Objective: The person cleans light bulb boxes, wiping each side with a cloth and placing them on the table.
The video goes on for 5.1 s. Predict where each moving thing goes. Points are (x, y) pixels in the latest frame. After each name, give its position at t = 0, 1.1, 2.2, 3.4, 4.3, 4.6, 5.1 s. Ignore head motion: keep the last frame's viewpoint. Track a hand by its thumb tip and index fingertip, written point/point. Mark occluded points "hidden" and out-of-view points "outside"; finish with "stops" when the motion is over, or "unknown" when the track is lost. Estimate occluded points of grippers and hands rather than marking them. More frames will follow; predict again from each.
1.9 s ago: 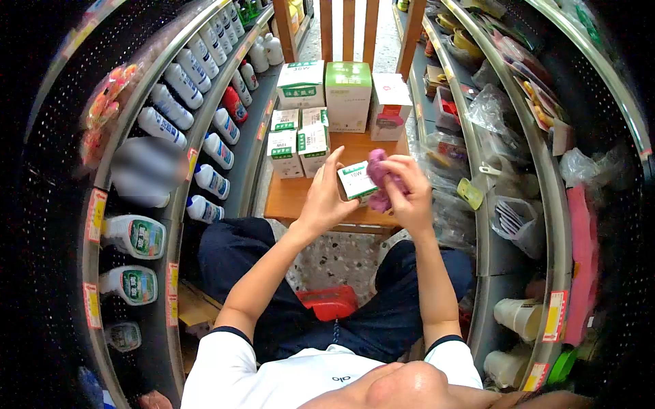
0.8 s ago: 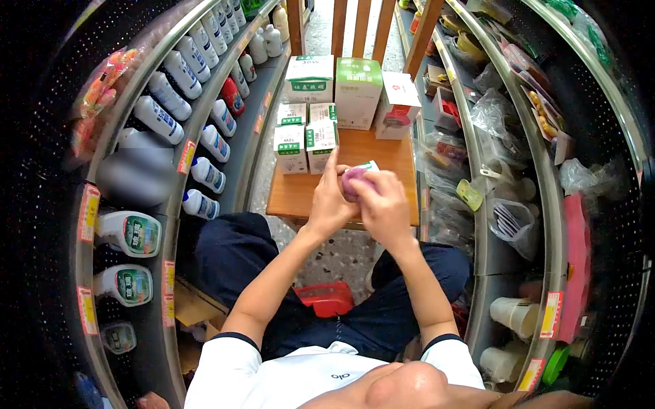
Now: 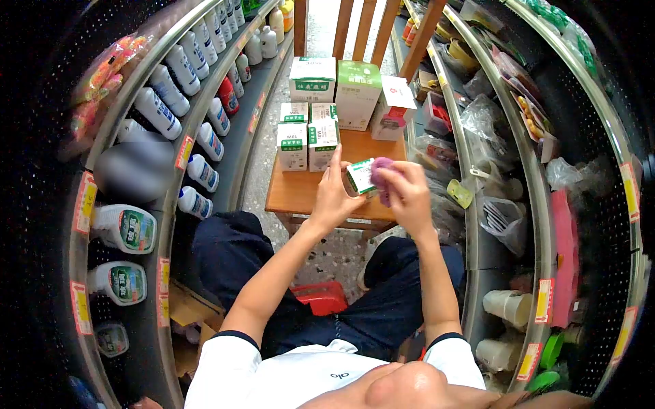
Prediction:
small white and green light bulb box: (362, 179) (374, 200) (375, 195) (365, 195) stops
purple cleaning cloth: (382, 176) (419, 214) (363, 251) (379, 217) (375, 184) (383, 221) (362, 217)
left hand: (366, 193)/(337, 143) (369, 184)/(349, 161) (383, 230)/(381, 231) (357, 225)/(348, 162) stops
right hand: (389, 186)/(382, 172) (433, 205)/(418, 191) (377, 255)/(387, 214) (387, 229)/(379, 217) (382, 193)/(375, 183) (389, 226)/(382, 216) (374, 229)/(361, 218)

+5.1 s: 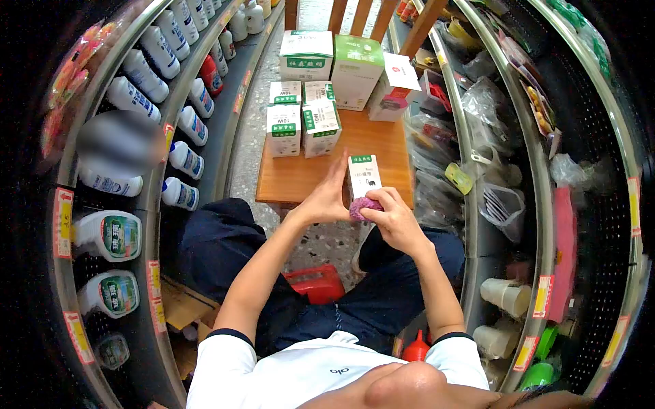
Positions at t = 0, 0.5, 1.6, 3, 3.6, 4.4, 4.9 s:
purple cleaning cloth: (363, 209) (360, 182) (392, 239) (373, 177) (374, 176) (362, 204) (357, 169)
right hand: (376, 221)/(362, 211) (369, 183)/(358, 174) (400, 239)/(395, 230) (382, 183)/(374, 172) (381, 185)/(375, 175) (374, 212)/(362, 201) (363, 170)/(356, 162)

